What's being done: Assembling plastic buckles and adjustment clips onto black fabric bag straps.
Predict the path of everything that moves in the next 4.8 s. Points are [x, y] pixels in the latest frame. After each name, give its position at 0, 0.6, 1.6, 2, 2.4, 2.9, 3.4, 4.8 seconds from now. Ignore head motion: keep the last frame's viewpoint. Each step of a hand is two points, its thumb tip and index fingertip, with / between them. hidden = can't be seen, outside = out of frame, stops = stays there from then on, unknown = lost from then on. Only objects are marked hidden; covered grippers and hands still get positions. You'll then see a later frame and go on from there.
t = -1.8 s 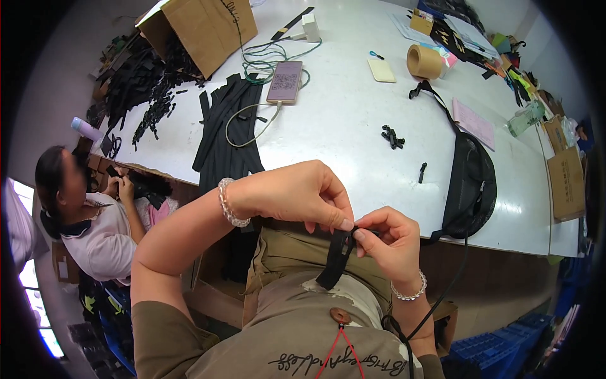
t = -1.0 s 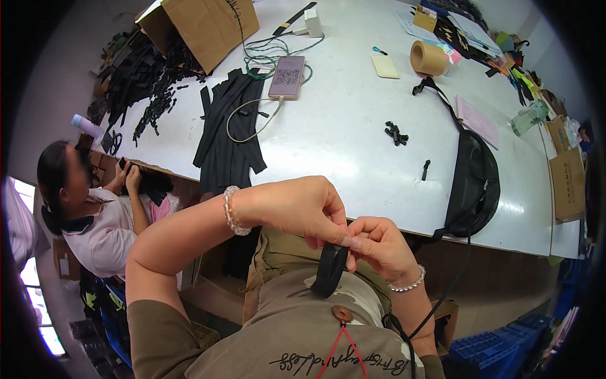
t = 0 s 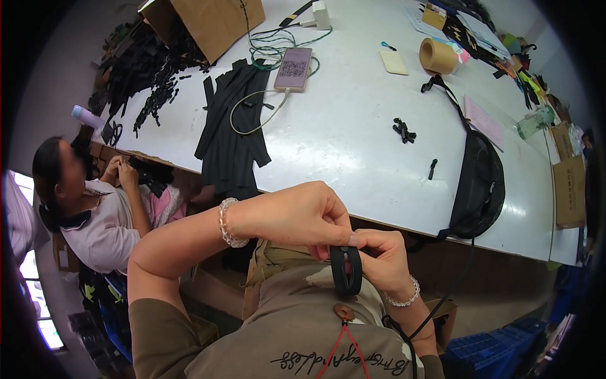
black zipper strip: [346, 271] [348, 288] [349, 294] [348, 284] [343, 286] [352, 271] [345, 270] [348, 265]
left hand: [355, 241]/[341, 247] [362, 256]/[355, 263] [363, 262]/[356, 271] [364, 246]/[355, 255] [363, 252]/[357, 264] [355, 270]/[368, 248] [351, 256]/[362, 239] [354, 245]/[360, 229]
right hand: [345, 252]/[343, 252] [351, 278]/[349, 274] [350, 283]/[346, 279] [349, 268]/[344, 268] [350, 277]/[347, 270] [361, 258]/[360, 248] [373, 245]/[373, 241] [368, 242]/[366, 237]

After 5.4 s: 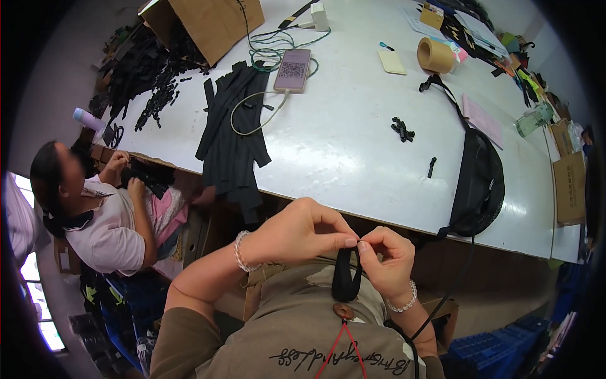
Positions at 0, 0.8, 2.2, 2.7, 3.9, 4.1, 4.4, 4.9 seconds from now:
black zipper strip: [346, 273] [411, 260] [387, 260] [389, 253] [360, 240] [374, 228] [376, 218] [353, 202]
left hand: [349, 245]/[352, 237] [395, 205]/[391, 211] [352, 210]/[353, 222] [354, 199]/[353, 213] [353, 163]/[351, 179] [361, 177]/[374, 175] [364, 175]/[376, 164] [339, 134]/[352, 141]
right hand: [363, 243]/[364, 246] [409, 263]/[379, 250] [357, 233]/[355, 225] [350, 227]/[347, 224] [356, 218]/[352, 212] [362, 201]/[358, 194] [363, 192]/[363, 185] [362, 204]/[359, 200]

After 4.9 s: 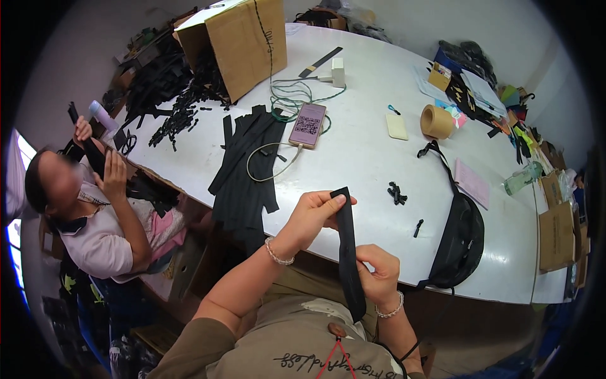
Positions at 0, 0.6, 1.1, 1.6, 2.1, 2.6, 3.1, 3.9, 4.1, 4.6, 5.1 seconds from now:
black zipper strip: [348, 256] [347, 245] [231, 164] hidden hidden hidden hidden hidden hidden hidden hidden
bundle of black zipper strips: [93, 152] [93, 152] [93, 152] [93, 152] [93, 152] [93, 152] [93, 152] [169, 162] [164, 154] [351, 197] [369, 223]
left hand: [344, 198]/[354, 204] [340, 206]/[354, 208] [231, 150]/[240, 147] [209, 141]/[219, 139] [125, 144]/[143, 132] [136, 149]/[148, 140] [156, 147]/[164, 133] [164, 150]/[163, 152] [181, 138]/[187, 137] [331, 156]/[338, 152] [356, 157]/[362, 157]
right hand: [355, 259]/[354, 255] [354, 262]/[352, 259] [400, 248]/[401, 241] [417, 252]/[417, 247] [416, 247]/[421, 238] [391, 211]/[407, 191] [405, 212]/[407, 203] [406, 212]/[408, 203] [406, 212]/[408, 203] [403, 211]/[405, 202] [400, 211]/[415, 196]

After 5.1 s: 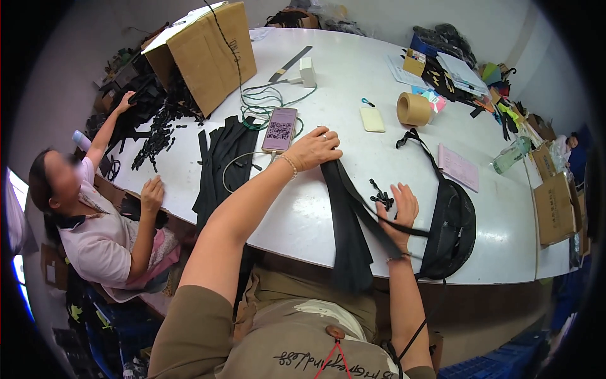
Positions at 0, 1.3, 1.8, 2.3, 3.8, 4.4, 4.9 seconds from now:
bundle of black zipper strips: [348, 223] [334, 195] [337, 197] stops
black zipper strip: hidden hidden hidden hidden [317, 205] [349, 245] [355, 251]
left hand: [331, 156]/[337, 156] [345, 204]/[343, 188] [339, 212]/[338, 194] [330, 207]/[332, 190] [325, 206]/[325, 198] [344, 254]/[345, 247] [343, 266]/[349, 265]
right hand: [382, 205]/[395, 189] [349, 221]/[348, 217] [361, 232]/[362, 223] [393, 209]/[399, 201] [398, 211]/[401, 208] [384, 216]/[380, 218] [390, 220]/[387, 225]

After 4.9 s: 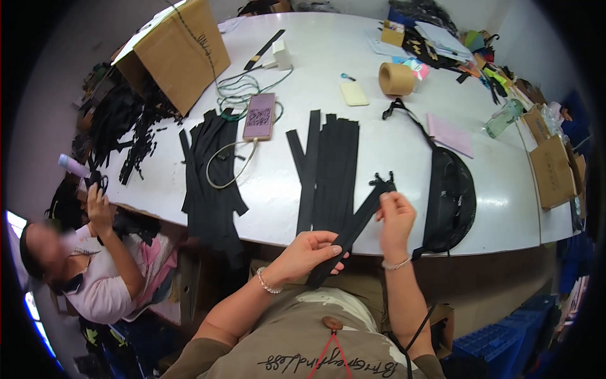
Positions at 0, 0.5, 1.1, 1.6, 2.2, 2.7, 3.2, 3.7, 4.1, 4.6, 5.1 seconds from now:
black zipper strip: [352, 232] [354, 207] [345, 198] [322, 200] [320, 204] [333, 248] [338, 242] [299, 220] [356, 242] [337, 246] [339, 244]
left hand: [341, 250]/[347, 247] [288, 230]/[292, 220] [269, 218]/[279, 198] [234, 206]/[239, 188] [229, 202]/[235, 188] [313, 210]/[320, 191] [329, 223]/[336, 199] [254, 187]/[254, 168] [243, 263]/[252, 257] [339, 258]/[337, 244] [343, 247]/[346, 249]
right hand: [386, 195]/[383, 200] [426, 187]/[423, 191] [424, 188]/[421, 193] [407, 198]/[414, 183] [396, 209]/[407, 191] [344, 245]/[341, 241] [337, 241]/[340, 249] [344, 260]/[346, 255] [386, 235]/[389, 231] [342, 230]/[340, 216] [350, 221]/[350, 223]

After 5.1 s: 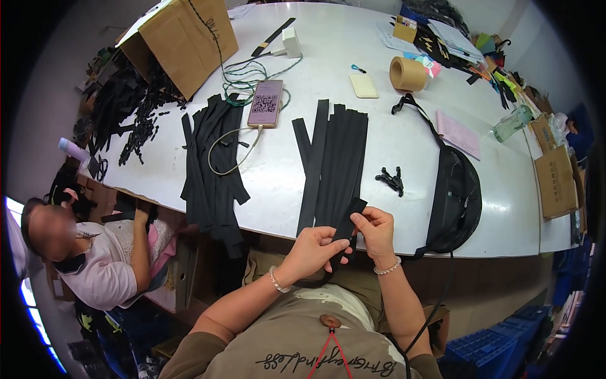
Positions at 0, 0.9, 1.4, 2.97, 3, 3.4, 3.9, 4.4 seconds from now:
black zipper strip: [341, 239] [356, 258] [353, 257] [349, 256] [349, 256] [347, 260] [348, 261] [338, 265]
black zipper slider: hidden hidden [382, 175] [359, 184] [359, 184] [357, 181] [343, 201] [348, 234]
left hand: [346, 242]/[348, 245] [342, 220]/[349, 215] [380, 173]/[385, 169] [350, 212]/[353, 213] [350, 210]/[351, 211] [347, 185]/[349, 175] [343, 202]/[344, 197] [344, 236]/[352, 231]
right hand: [354, 216]/[354, 218] [398, 209]/[396, 204] [392, 209]/[389, 204] [374, 222]/[365, 230] [371, 222]/[364, 230] [375, 218]/[377, 217] [377, 225]/[377, 218] [351, 241]/[350, 241]

